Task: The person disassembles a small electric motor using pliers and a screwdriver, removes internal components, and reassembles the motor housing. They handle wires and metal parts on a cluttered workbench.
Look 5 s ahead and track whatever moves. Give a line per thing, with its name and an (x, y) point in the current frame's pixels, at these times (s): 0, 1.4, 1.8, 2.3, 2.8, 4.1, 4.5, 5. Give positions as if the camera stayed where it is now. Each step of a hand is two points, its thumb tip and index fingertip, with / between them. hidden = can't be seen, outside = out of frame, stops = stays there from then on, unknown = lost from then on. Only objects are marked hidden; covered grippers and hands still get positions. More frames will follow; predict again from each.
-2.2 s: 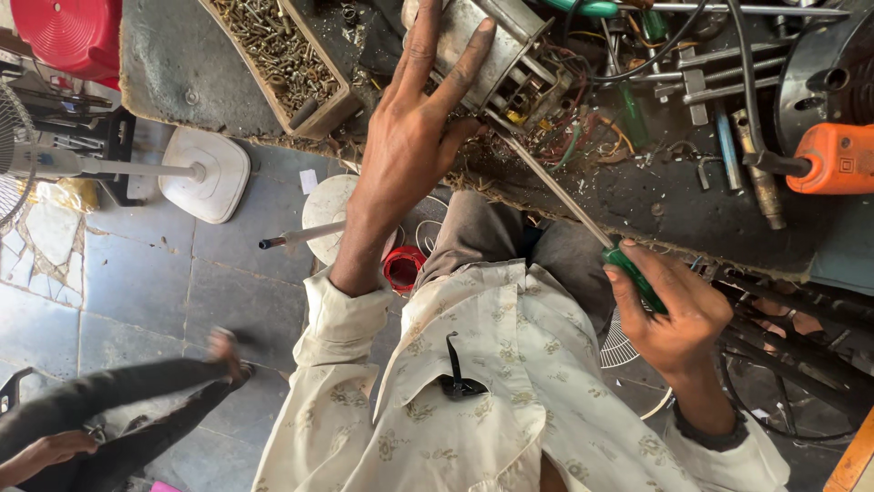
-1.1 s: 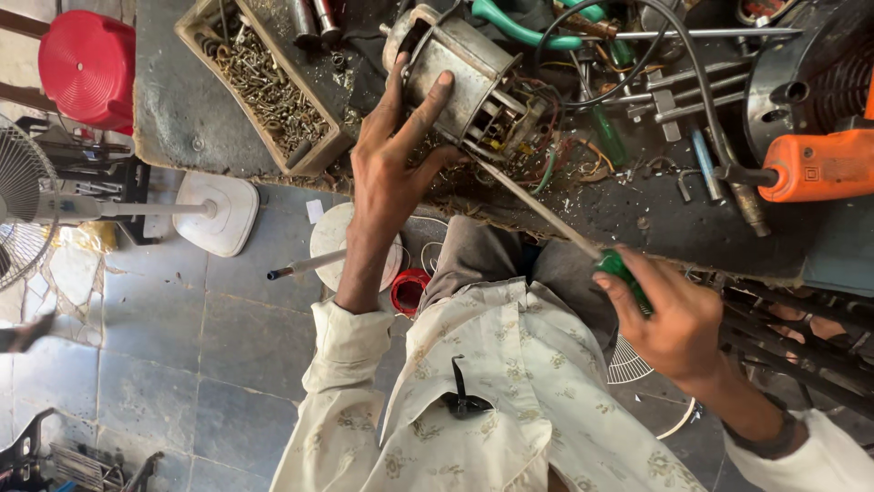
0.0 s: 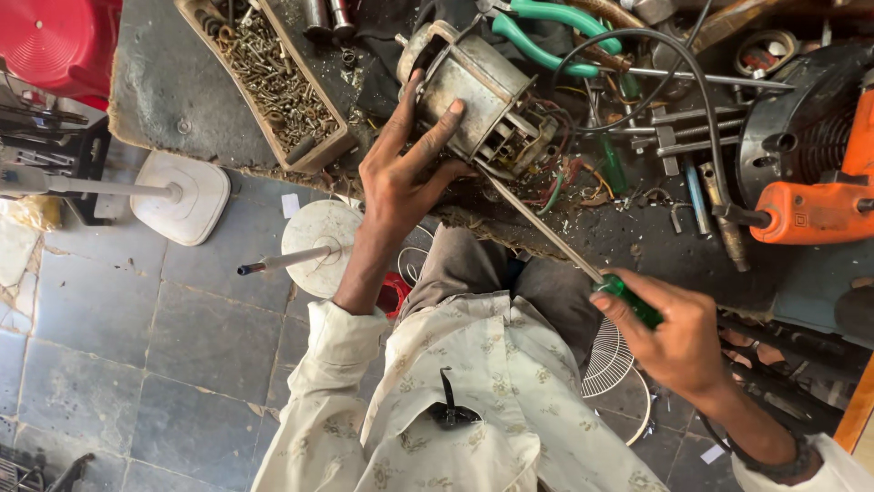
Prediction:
right hand: (599, 300)/(610, 272) (606, 306)/(609, 275) (621, 299)/(646, 274) (616, 294)/(644, 272) (622, 294)/(620, 285) (621, 295)/(651, 273) (614, 287)/(605, 283) (620, 284)/(623, 287)

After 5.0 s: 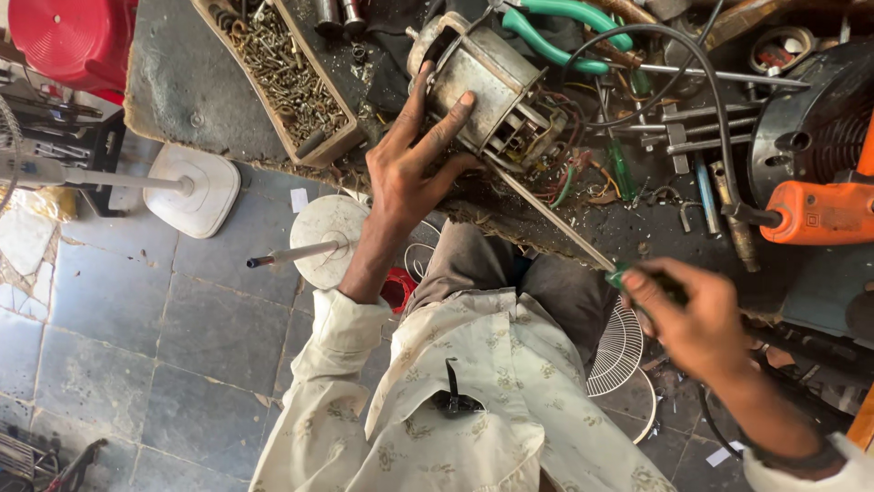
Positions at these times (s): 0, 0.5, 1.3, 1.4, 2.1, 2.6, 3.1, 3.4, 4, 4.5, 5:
right hand: (624, 276)/(628, 281) (616, 280)/(640, 255) (633, 273)/(627, 277) (629, 275)/(616, 277) (627, 291)/(646, 259) (625, 282)/(637, 256) (627, 282)/(645, 260) (628, 273)/(629, 254) (640, 279)/(637, 263) (618, 292)/(612, 259) (615, 299)/(616, 257)

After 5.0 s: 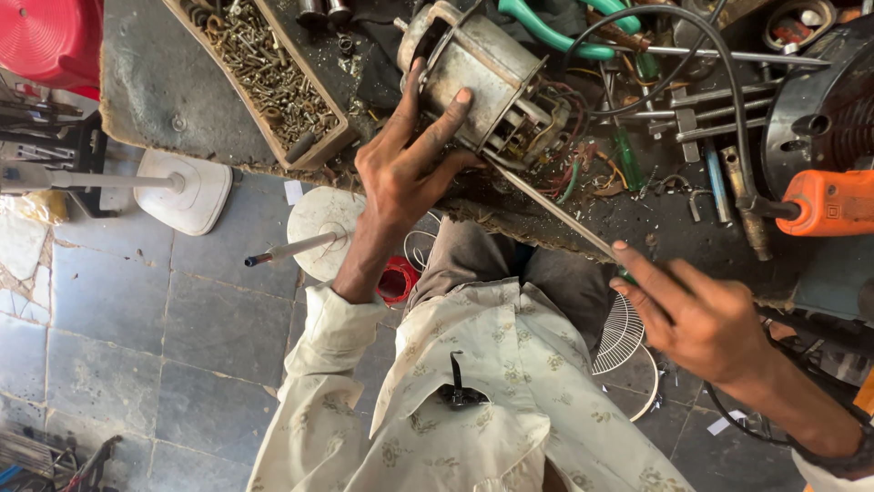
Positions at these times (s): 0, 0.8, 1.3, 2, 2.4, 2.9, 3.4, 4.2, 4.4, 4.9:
small metal electric motor: (482, 83) (485, 88) (489, 83) (492, 95) (482, 105) (472, 110) (472, 109) (481, 115) stops
long green-handled screwdriver: (593, 239) (588, 239) (592, 241) (656, 280) (619, 123) (586, 136) (587, 139) (589, 145) (589, 146) (650, 175)
left hand: (481, 160)/(464, 100) (482, 160)/(468, 99) (487, 162)/(474, 102) (477, 172)/(467, 117) (465, 181)/(449, 141) (451, 177)/(438, 145) (443, 177)/(437, 145) (431, 162)/(428, 141) (427, 145)/(423, 121) (483, 84)/(487, 46)
right hand: (621, 293)/(621, 251) (643, 280)/(617, 252) (625, 288)/(623, 251) (683, 329)/(684, 276) (640, 177)/(670, 137) (623, 189)/(655, 154) (605, 202)/(651, 168) (610, 204)/(647, 173) (620, 200)/(650, 177) (680, 246)/(727, 236)

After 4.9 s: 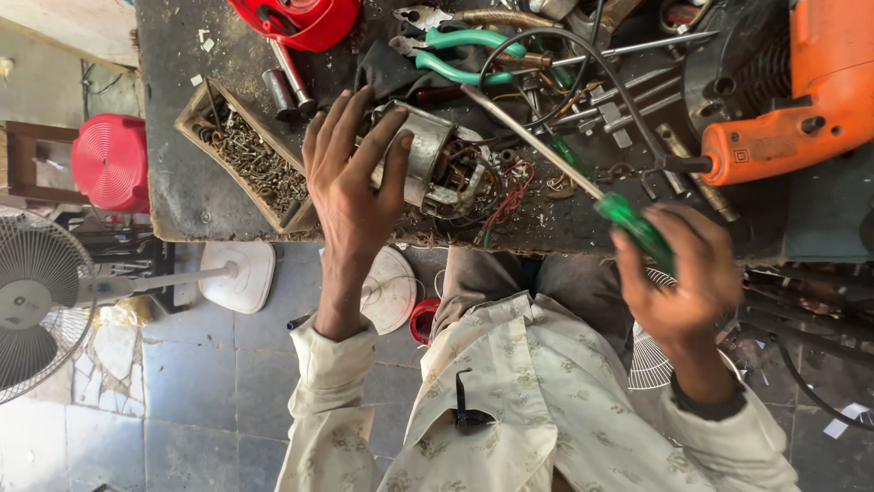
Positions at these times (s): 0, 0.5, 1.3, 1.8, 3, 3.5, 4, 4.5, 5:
long green-handled screwdriver: (574, 178) (563, 251) (558, 245) (566, 245) (566, 241) (561, 243) (559, 245) (566, 250) (568, 247)
left hand: (404, 138)/(396, 111) (422, 190)/(405, 147) (419, 188)/(405, 151) (423, 190)/(405, 156) (393, 134)/(371, 100) (394, 108)/(390, 87) (383, 113)/(387, 102) (383, 105)/(382, 99) (383, 113)/(382, 103)
right hand: (620, 233)/(653, 216) (615, 287)/(622, 253) (598, 287)/(609, 256) (608, 285)/(635, 255) (604, 285)/(627, 252) (596, 281)/(627, 250) (602, 283)/(611, 257) (604, 288)/(611, 265) (606, 296)/(623, 284)

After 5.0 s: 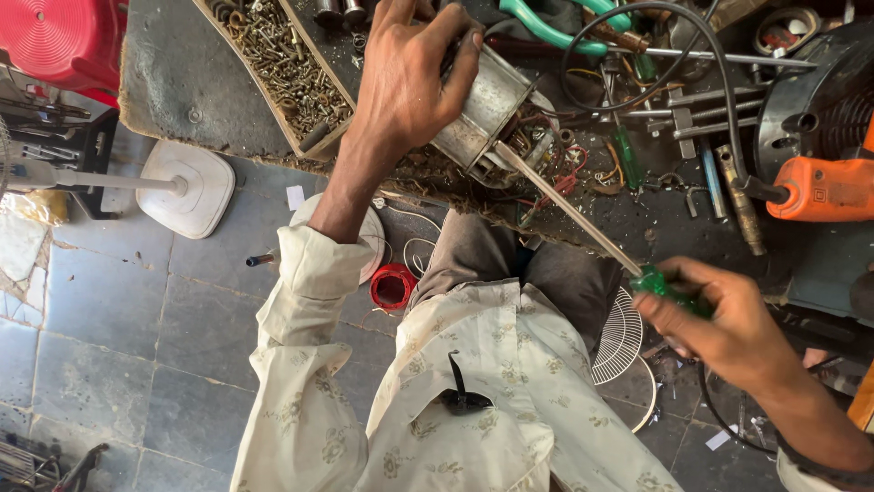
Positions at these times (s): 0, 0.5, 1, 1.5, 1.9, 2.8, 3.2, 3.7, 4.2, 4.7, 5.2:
right hand: (641, 302)/(651, 293) (640, 305)/(642, 292) (640, 300)/(649, 277) (636, 296)/(651, 278) (641, 289)/(638, 275) (632, 291)/(661, 263) (633, 295)/(642, 261) (641, 290)/(645, 259) (650, 306)/(673, 273) (637, 298)/(636, 266) (636, 295)/(648, 261)

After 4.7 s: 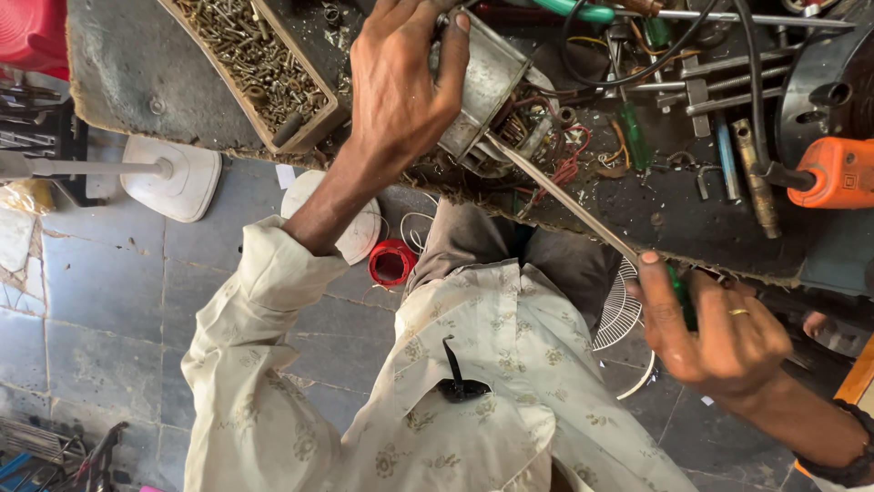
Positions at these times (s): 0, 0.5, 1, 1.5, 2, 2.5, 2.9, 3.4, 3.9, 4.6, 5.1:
small metal electric motor: (474, 85) (473, 84) (474, 88) (475, 89) (474, 82) (479, 86) (481, 80) (495, 96) (479, 120) (443, 128) (417, 138)
long green-handled screwdriver: (606, 235) (611, 239) (634, 243) (666, 236) (627, 174) (634, 134) (637, 132) (642, 133) (644, 135) (642, 131) (633, 125)
left hand: (455, 24)/(454, 4) (452, 21)/(452, 9) (468, 21)/(454, 10) (441, 21)/(436, 2) (455, 6)/(418, 7) (461, 23)/(429, 10) (467, 23)/(428, 12) (459, 185)/(541, 36) (471, 172)/(493, 75) (460, 170)/(411, 147) (443, 166)/(376, 153)
right hand: (648, 286)/(647, 254) (647, 286)/(660, 249) (668, 290)/(685, 255) (685, 275)/(705, 257) (640, 222)/(670, 201) (666, 178)/(688, 165) (671, 172)/(692, 160) (674, 173)/(700, 158) (675, 172)/(701, 163) (680, 169)/(703, 160) (680, 177)/(700, 158)

